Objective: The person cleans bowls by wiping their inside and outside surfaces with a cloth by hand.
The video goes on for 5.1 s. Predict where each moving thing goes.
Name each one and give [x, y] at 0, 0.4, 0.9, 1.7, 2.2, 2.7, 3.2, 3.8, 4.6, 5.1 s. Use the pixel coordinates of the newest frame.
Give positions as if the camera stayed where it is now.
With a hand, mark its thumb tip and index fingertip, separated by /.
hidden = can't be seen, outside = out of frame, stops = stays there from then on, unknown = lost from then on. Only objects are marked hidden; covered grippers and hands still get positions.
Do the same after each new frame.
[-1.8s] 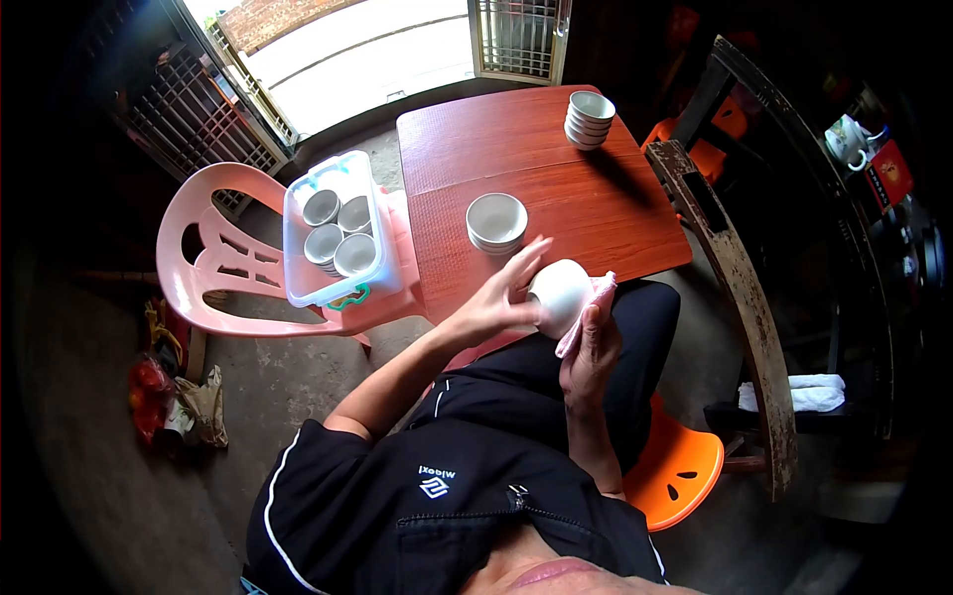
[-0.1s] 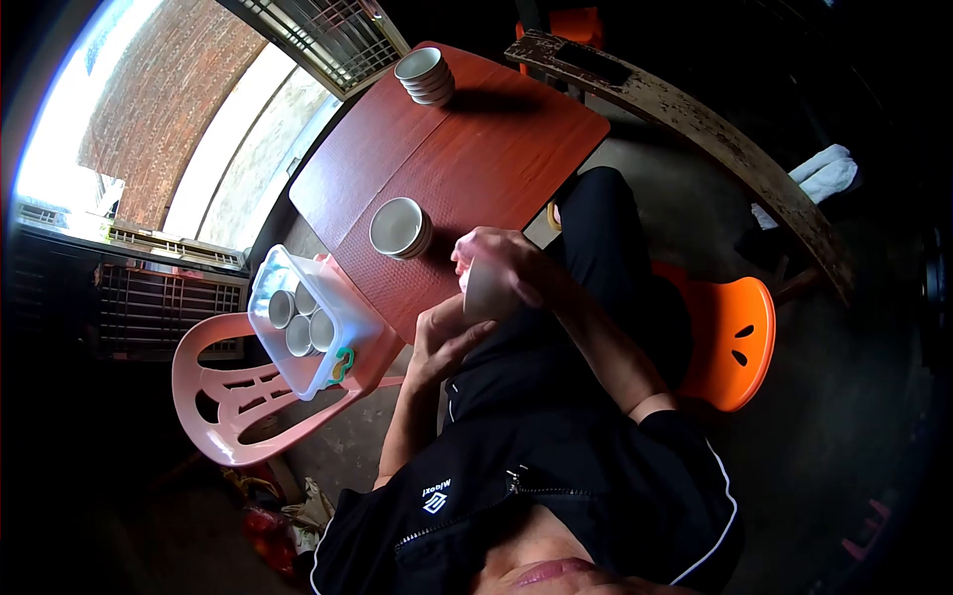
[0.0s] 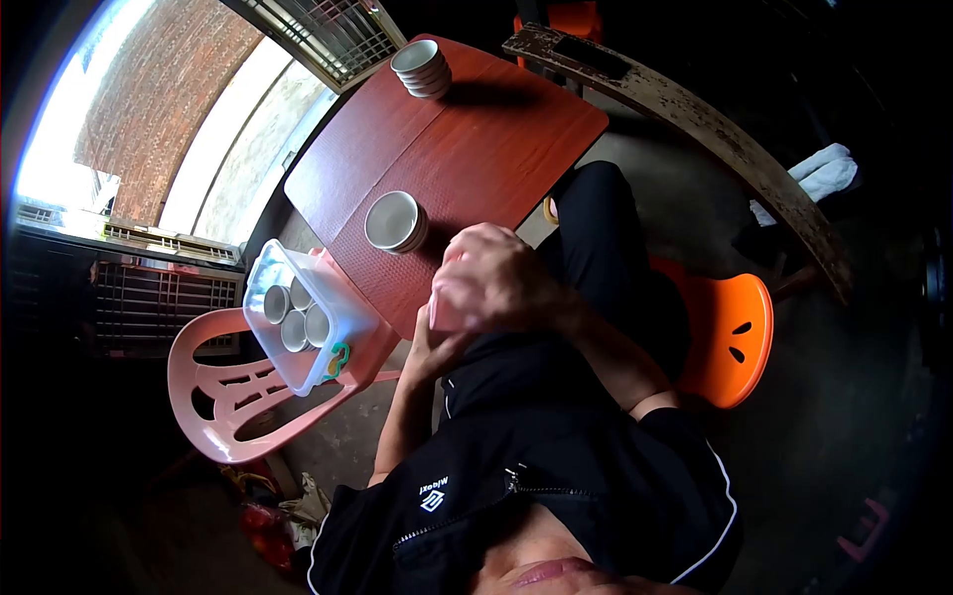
white ceramic bowl: [474, 305] [512, 288] [489, 285] [460, 290] [465, 267] [442, 274] [407, 276] [416, 280] [417, 284] [426, 279]
pink cloth: [451, 295] [500, 241] [504, 244] [477, 263] [488, 229] [462, 252] [435, 274] [484, 242] [419, 321] [437, 305]
left hand: [480, 327]/[479, 306] [499, 339]/[504, 322] [492, 327]/[496, 298] [462, 312]/[474, 285] [470, 300]/[482, 277] [415, 280]/[442, 250] [402, 283]/[417, 252] [383, 284]/[410, 251] [391, 270]/[417, 256] [397, 265]/[422, 251]
right hand: [458, 295]/[451, 270] [489, 236]/[506, 264] [477, 272]/[471, 236] [456, 249]/[444, 250] [480, 231]/[463, 222] [458, 251]/[451, 219] [432, 306]/[425, 258] [491, 234]/[474, 221] [427, 366]/[405, 315] [441, 341]/[423, 297]

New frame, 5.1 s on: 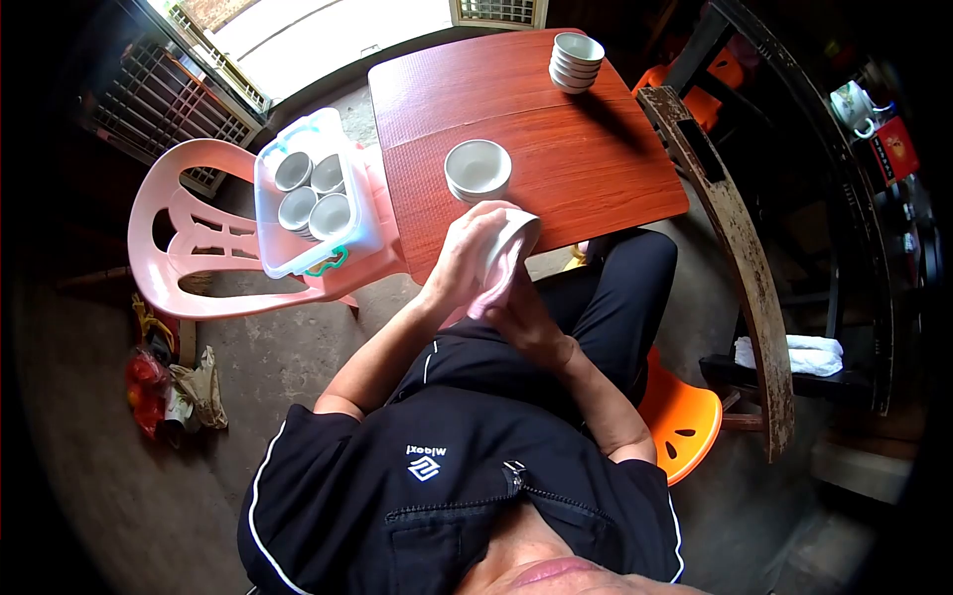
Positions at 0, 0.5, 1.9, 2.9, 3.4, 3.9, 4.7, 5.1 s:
white ceramic bowl: [508, 244] [514, 237] [508, 244] [522, 239] [520, 235] [530, 246] [519, 241] [519, 244]
pink cloth: [502, 274] [505, 271] [503, 262] [523, 259] [509, 262] [566, 259] [542, 246] [561, 259]
left hand: [494, 215]/[516, 217] [506, 222]/[518, 205] [514, 215]/[533, 215] [509, 223]/[534, 213] [496, 215]/[530, 211] [535, 277]/[525, 198] [497, 213]/[525, 215] [499, 267]/[501, 198]
right hand: [488, 309]/[490, 257] [492, 297]/[492, 270] [486, 290]/[484, 267] [498, 304]/[506, 286] [485, 314]/[504, 265] [580, 254]/[550, 234] [520, 278]/[520, 262] [563, 252]/[551, 234]

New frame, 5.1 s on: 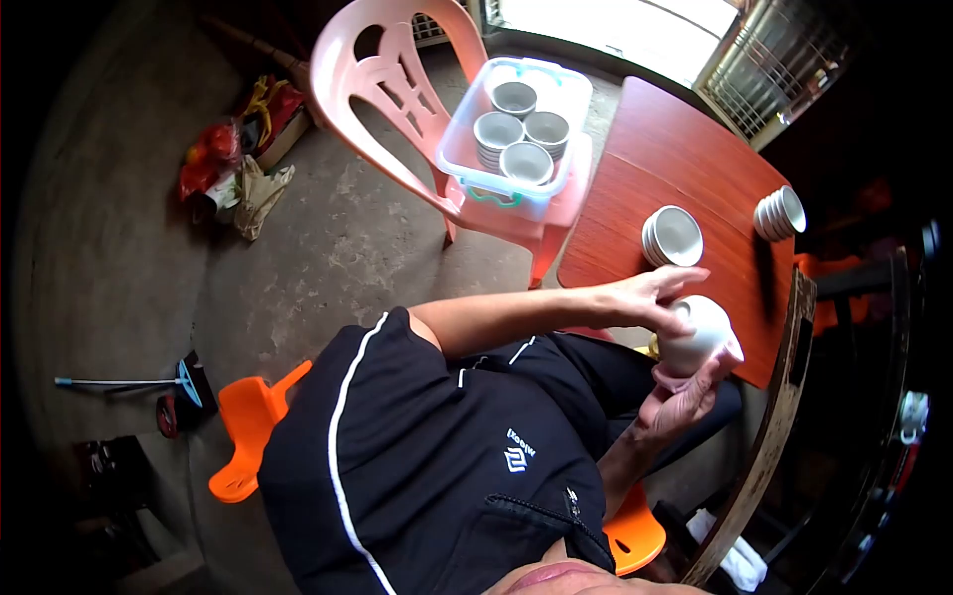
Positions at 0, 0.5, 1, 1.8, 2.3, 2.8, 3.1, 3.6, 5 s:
white ceramic bowl: [692, 333] [688, 351] [705, 337] [674, 365] [621, 141] [547, 116] stops
white ceramic bowl: [676, 235] [676, 235] [676, 235] [676, 235] [676, 235] [676, 235] [676, 235] [676, 235] [694, 392]
pink cloth: [706, 366] [719, 350] [719, 365] [684, 324] [674, 365] [714, 450] [714, 449] [713, 449] [731, 385]
left hand: [682, 342]/[704, 289] [672, 341]/[691, 318] [674, 344]/[688, 333] [654, 394]/[669, 385] [608, 175]/[614, 168] [545, 134]/[553, 132] [549, 139]/[555, 140] [550, 141]/[556, 139] [704, 408]/[697, 402]
right hand: [715, 364]/[710, 343] [723, 364]/[715, 342] [695, 381]/[715, 365] [697, 339]/[683, 321] [709, 366]/[697, 336] [734, 443]/[752, 443] [732, 459]/[748, 446] [734, 457]/[751, 444] [720, 385]/[728, 373]

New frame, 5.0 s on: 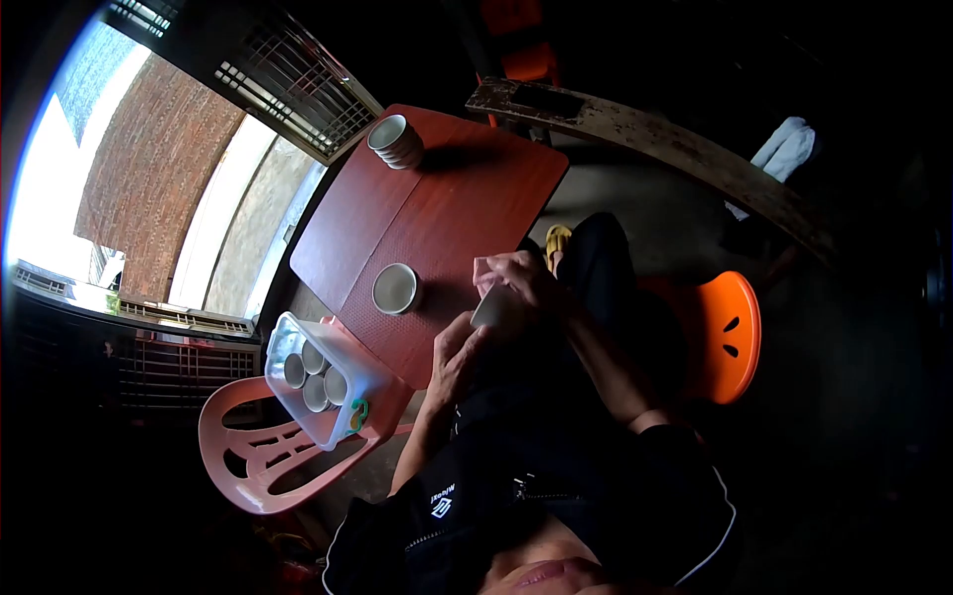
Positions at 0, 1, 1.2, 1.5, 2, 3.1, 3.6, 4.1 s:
white ceramic bowl: [499, 309] [411, 384] [404, 375] [399, 399] [418, 376] [422, 369] [424, 372] [432, 382]
pink cloth: [488, 275] [382, 390] [365, 354] [360, 407] [391, 363] [403, 349] [396, 347] [370, 381]
left hand: [485, 328]/[492, 323] [397, 405]/[406, 402] [376, 417]/[390, 408] [373, 422]/[383, 405] [404, 400]/[400, 396] [404, 412]/[407, 390] [417, 399]/[412, 383] [379, 400]/[388, 371]
right hand: [479, 295]/[477, 277] [375, 387]/[389, 376] [378, 380]/[369, 352] [366, 409]/[343, 390] [378, 369]/[389, 352] [382, 354]/[379, 344] [395, 374]/[379, 357] [368, 391]/[365, 377]

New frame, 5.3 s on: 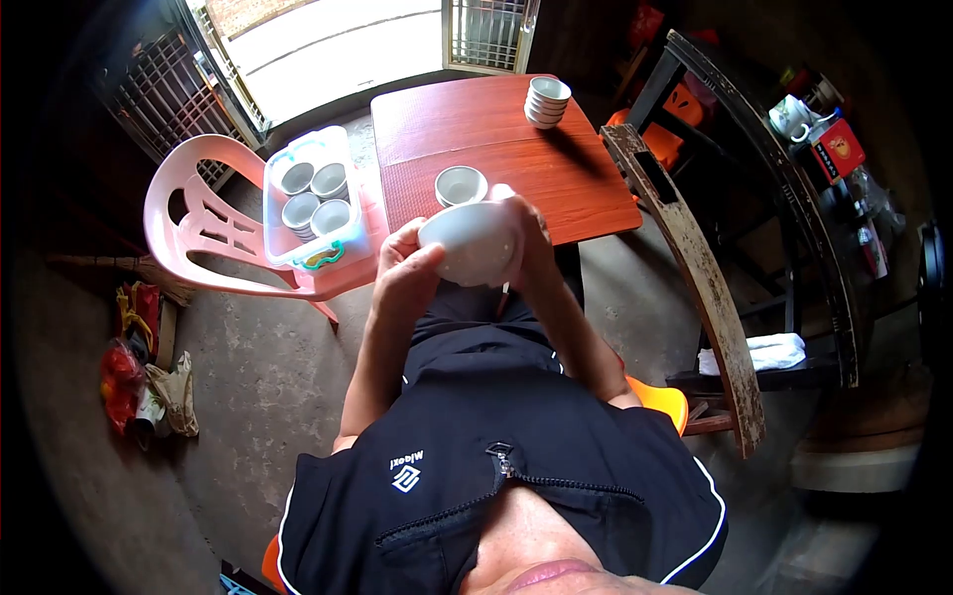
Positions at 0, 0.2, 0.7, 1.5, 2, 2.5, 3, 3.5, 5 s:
white ceramic bowl: [472, 244] [480, 256] [486, 271] [447, 240] [460, 232] [477, 250] [476, 256] [471, 269] [488, 288]
pink cloth: [506, 201] [495, 221] [472, 240] [465, 239] [482, 203] [499, 202] [484, 240] [459, 249] [471, 280]
left hand: [440, 247]/[450, 236] [458, 267]/[466, 247] [479, 263]/[484, 250] [415, 219]/[448, 212] [432, 233]/[451, 211] [462, 271]/[474, 246] [481, 270]/[483, 252] [481, 268]/[485, 252] [431, 245]/[473, 226]
right hand: [512, 199]/[487, 206] [491, 211]/[485, 227] [479, 234]/[466, 215] [457, 249]/[457, 222] [477, 224]/[473, 197] [486, 214]/[481, 220] [481, 222]/[484, 226] [471, 220]/[469, 218] [460, 250]/[429, 239]

